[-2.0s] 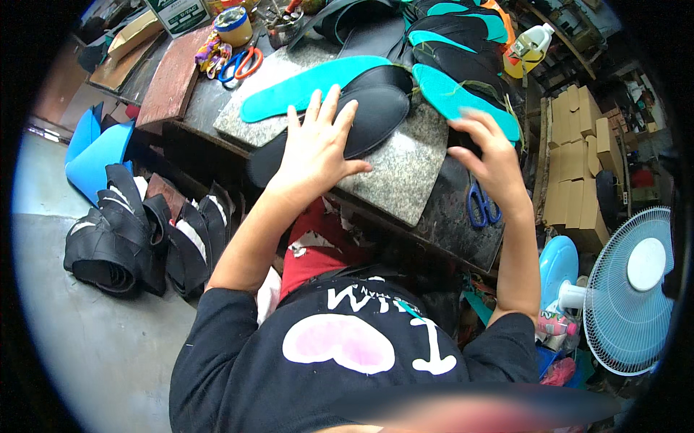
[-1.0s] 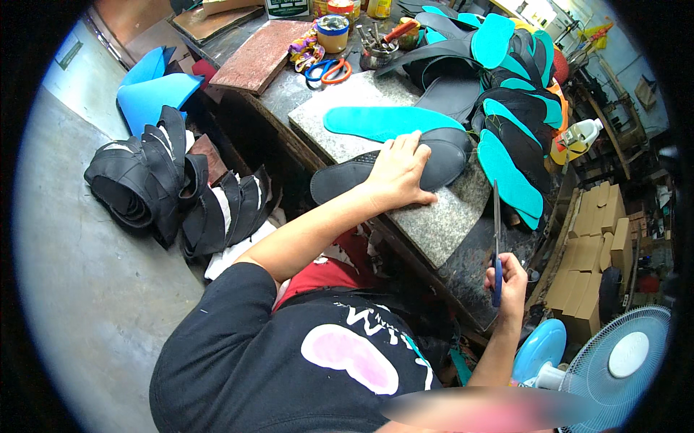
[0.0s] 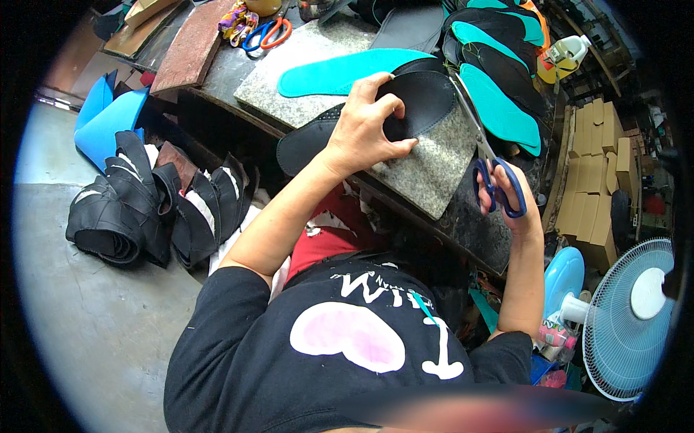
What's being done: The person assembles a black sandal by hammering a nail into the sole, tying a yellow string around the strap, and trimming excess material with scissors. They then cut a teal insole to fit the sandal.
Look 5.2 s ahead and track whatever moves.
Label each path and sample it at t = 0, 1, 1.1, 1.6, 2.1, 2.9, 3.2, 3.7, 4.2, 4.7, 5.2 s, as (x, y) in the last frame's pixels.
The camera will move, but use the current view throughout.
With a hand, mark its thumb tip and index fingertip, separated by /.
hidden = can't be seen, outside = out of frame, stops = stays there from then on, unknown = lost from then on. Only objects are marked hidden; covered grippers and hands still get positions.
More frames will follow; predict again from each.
blue-handled scissors: (485, 152) (475, 176) (477, 181) (467, 171) (499, 168) (505, 166) (506, 165) (505, 163) (475, 174) (465, 146) (452, 149)
black and teal insole: (369, 121) (354, 148) (338, 165) (331, 185) (302, 111) (290, 49) (313, 37) (282, 37) stops
black and teal insole: (418, 67) (418, 67) (418, 67) (418, 67) (418, 67) (418, 67) (418, 67) (418, 67) (368, 120) (381, 102) (385, 101)
left hand: (407, 139)/(397, 113) (370, 148)/(366, 123) (347, 127)/(379, 125) (330, 120)/(398, 148) (344, 122)/(325, 81) (324, 44)/(304, 24) (351, 24)/(333, 6) (359, 24)/(335, 8) (400, 127)/(385, 89) (382, 132)/(369, 102) (380, 127)/(370, 99)
right hand: (494, 164)/(482, 179) (479, 194)/(465, 199) (464, 201)/(468, 192) (467, 198)/(489, 178) (486, 178)/(489, 178) (495, 178)/(495, 180) (496, 179)/(495, 182) (495, 175)/(494, 178) (467, 186)/(469, 186) (479, 155)/(450, 180) (467, 156)/(441, 187)

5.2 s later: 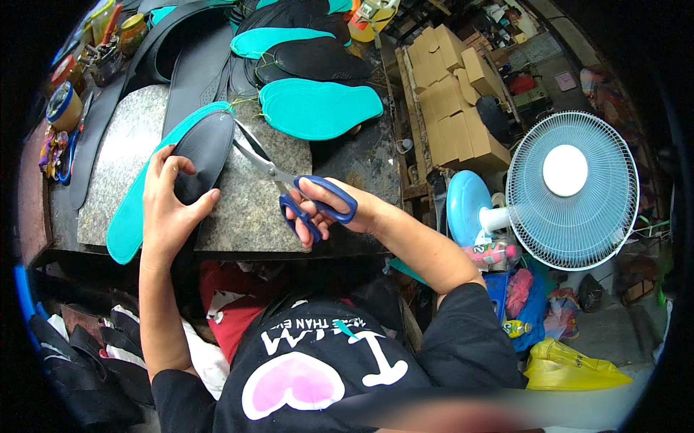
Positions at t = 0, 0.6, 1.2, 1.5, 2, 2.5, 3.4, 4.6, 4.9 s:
blue-handled scissors: (282, 179) (281, 168) (289, 155) (285, 150) (280, 154) (317, 152) (294, 182) (285, 208) (274, 153)
black and teal insole: (193, 173) (172, 200) (169, 203) (172, 202) (174, 199) (93, 140) (75, 194) stops
black and teal insole: (150, 179) (150, 179) (150, 179) (150, 179) (150, 179) (150, 179) (176, 240) (186, 264) (220, 287)
left hand: (208, 194)/(185, 172) (212, 184)/(192, 161) (203, 187)/(188, 167) (201, 190)/(190, 168) (196, 194)/(188, 168) (124, 115)/(106, 104) (230, 200)/(194, 147) (228, 210)/(198, 167) (216, 213)/(221, 194)
right hand: (301, 176)/(294, 216) (309, 149)/(282, 205) (313, 139)/(294, 192) (293, 142)/(295, 178) (289, 151)/(293, 179) (339, 167)/(311, 177) (301, 187)/(302, 211) (293, 210)/(293, 226) (261, 210)/(267, 178)

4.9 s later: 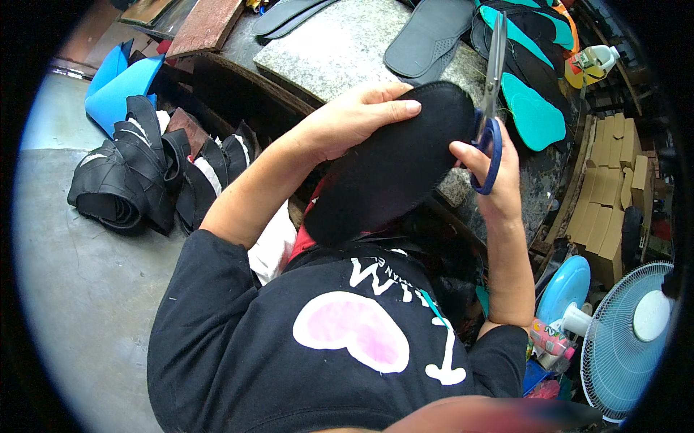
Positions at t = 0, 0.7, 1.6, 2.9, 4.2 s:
blue-handled scissors: (490, 108) (608, 152) (576, 138) (536, 186) (517, 162)
black and teal insole: (390, 162) (306, 1) (286, 36) stops
black and teal insole: (532, 111) (532, 111) (494, 146) (434, 100) (424, 98)
black and teal insole: hidden hidden hidden (345, 107) (421, 114)
left hand: (417, 114)/(422, 108) (345, 19)/outside (443, 71)/(435, 72) (479, 125)/(478, 82) (437, 96)/(459, 86)
right hand: (452, 142)/(469, 125) (583, 150)/(592, 153) (555, 141)/(566, 144) (524, 203)/(512, 201) (534, 176)/(497, 189)

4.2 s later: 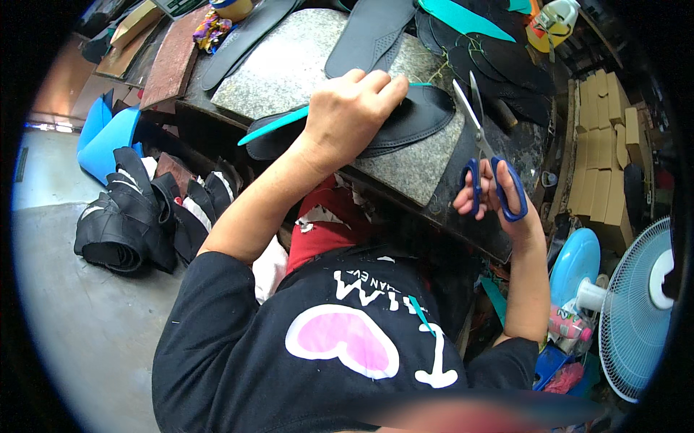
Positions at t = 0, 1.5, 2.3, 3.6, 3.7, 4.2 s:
blue-handled scissors: (484, 146) (481, 192) (464, 207) (465, 199) (465, 199) (470, 187)
black and teal insole: (331, 111) (345, 169) (341, 186) (334, 188) (333, 190) (338, 181)
left hand: (381, 98)/(401, 82) (375, 170)/(365, 147) (367, 194)/(367, 169) (374, 154)/(371, 150) (374, 152)/(371, 151) (376, 170)/(366, 147)
right hand: (504, 157)/(470, 179) (470, 221)/(490, 201) (458, 236)/(483, 215) (444, 228)/(478, 202) (443, 228)/(478, 200) (463, 221)/(489, 205)

